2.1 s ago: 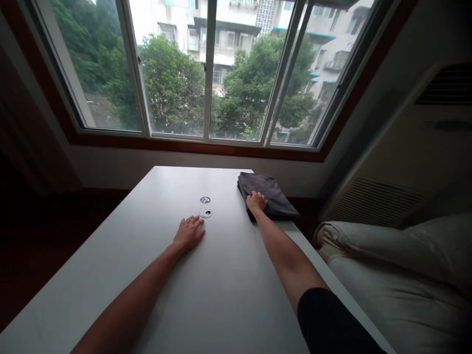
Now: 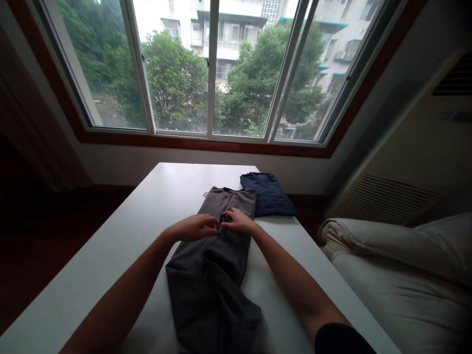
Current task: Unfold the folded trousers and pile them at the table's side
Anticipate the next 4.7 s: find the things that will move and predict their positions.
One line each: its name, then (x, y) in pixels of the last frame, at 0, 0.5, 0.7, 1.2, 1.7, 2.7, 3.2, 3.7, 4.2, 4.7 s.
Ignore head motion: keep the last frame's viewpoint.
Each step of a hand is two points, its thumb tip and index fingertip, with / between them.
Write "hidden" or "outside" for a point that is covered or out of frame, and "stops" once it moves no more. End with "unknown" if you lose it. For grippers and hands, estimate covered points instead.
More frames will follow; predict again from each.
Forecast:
gray-brown trousers: (214, 258) (213, 254) (210, 255) (210, 254) (205, 252) (181, 215) (172, 221) (166, 220) (147, 230) (134, 234)
left hand: (217, 233)/(220, 230) (227, 349)/(229, 330) (213, 352)/(196, 334) (231, 302)/(232, 295) (242, 305)/(244, 278) (156, 228)/(161, 225) (144, 236)/(154, 230) (151, 247)/(156, 234) (124, 257)/(134, 252) (188, 222)/(187, 211)
right hand: (222, 226)/(222, 215) (220, 220)/(221, 209) (219, 219)/(220, 210) (217, 218)/(221, 214) (217, 216)/(221, 213) (228, 218)/(222, 208) (229, 186)/(227, 184) (212, 194)/(213, 187) (194, 213)/(193, 201) (228, 194)/(230, 189)

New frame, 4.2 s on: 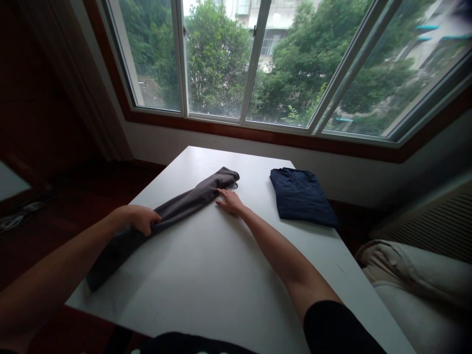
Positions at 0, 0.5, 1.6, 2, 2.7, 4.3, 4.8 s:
gray-brown trousers: (171, 210) (159, 212) (145, 204) (190, 158) stops
navy blue trousers: (302, 197) (302, 197) (300, 187) (248, 212) (237, 243) (165, 188) (145, 219)
left hand: (150, 231)/(158, 227) (209, 209)/(210, 198) (193, 185)/(191, 182) (227, 195)/(231, 193) (247, 286)/(258, 264) (153, 199)/(161, 197) (162, 191)/(165, 186)
right hand: (217, 202)/(217, 189) (256, 188)/(259, 183) (280, 182)/(275, 181) (223, 234)/(220, 234) (248, 197)/(260, 193) (238, 165)/(239, 162) (244, 181)/(241, 181)

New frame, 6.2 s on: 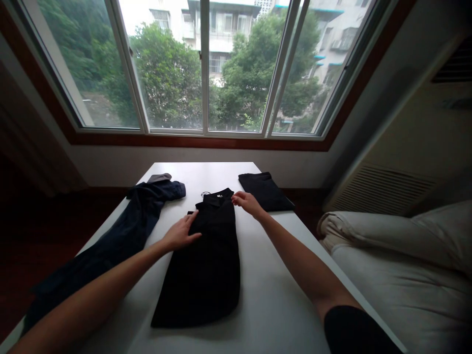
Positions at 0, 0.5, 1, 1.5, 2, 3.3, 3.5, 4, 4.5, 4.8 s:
black trousers: (206, 258) (224, 255) (128, 249) (110, 258) (122, 241) (118, 239) stops
black trousers: (265, 192) (265, 192) (265, 192) (265, 192) (265, 190) (239, 225) (243, 229) (226, 252) (209, 243) (215, 250)
left hand: (199, 234)/(198, 214) (227, 352)/(245, 295) (83, 281)/(122, 248) (155, 236)/(163, 228) (180, 208)/(179, 190) (199, 216)/(202, 211) (232, 259)/(236, 243) outside/(210, 350) (193, 250)/(197, 233) (208, 291)/(215, 248)
right hand: (232, 199)/(231, 203) (206, 212)/(213, 202) (197, 183)/(197, 183) (216, 191)/(215, 191) (253, 196)/(254, 193) (245, 195)/(251, 191) (242, 199)/(250, 193) (253, 193)/(253, 193) (237, 190)/(240, 189) (224, 200)/(233, 193)

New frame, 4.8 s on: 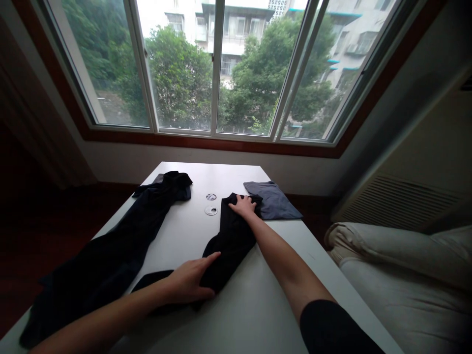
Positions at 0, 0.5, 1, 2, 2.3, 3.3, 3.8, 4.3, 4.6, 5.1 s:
black trousers: (220, 256) (189, 282) (107, 261) (137, 248) (144, 245) (108, 304) stops
blue-gray trousers: (276, 201) (276, 201) (276, 201) (260, 202) (239, 217) (239, 260) (213, 253) (139, 218) (139, 224) (142, 225)
left hand: (211, 299)/(220, 254) (131, 335)/(141, 328) (116, 232)/(126, 224) unknown
right hand: (230, 203)/(239, 197) (224, 212)/(225, 213) (214, 184)/(213, 181) (269, 198)/(267, 197) (243, 247)/(239, 249) (233, 212)/(237, 207) (222, 197)/(224, 196) unknown

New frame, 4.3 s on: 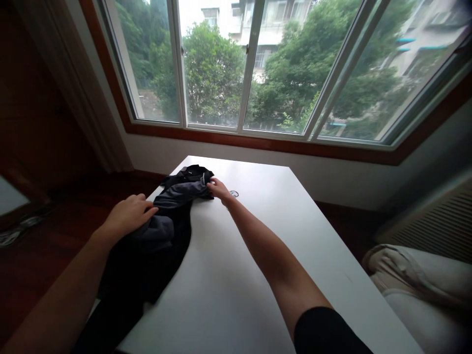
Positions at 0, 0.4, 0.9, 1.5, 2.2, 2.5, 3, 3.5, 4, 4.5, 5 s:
black trousers: (147, 267) (147, 267) (147, 267) (147, 267) (147, 267) (151, 266) (170, 258) (116, 277) stops
left hand: (159, 209)/(153, 213) (196, 246)/(202, 236) (182, 257)/(176, 261) (164, 233)/(175, 230) (182, 212)/(183, 203) (189, 205)/(186, 192) (201, 190)/(197, 184) (204, 224)/(209, 216) (223, 225)/(221, 215) (228, 240)/(229, 222) (230, 239)/(233, 225)

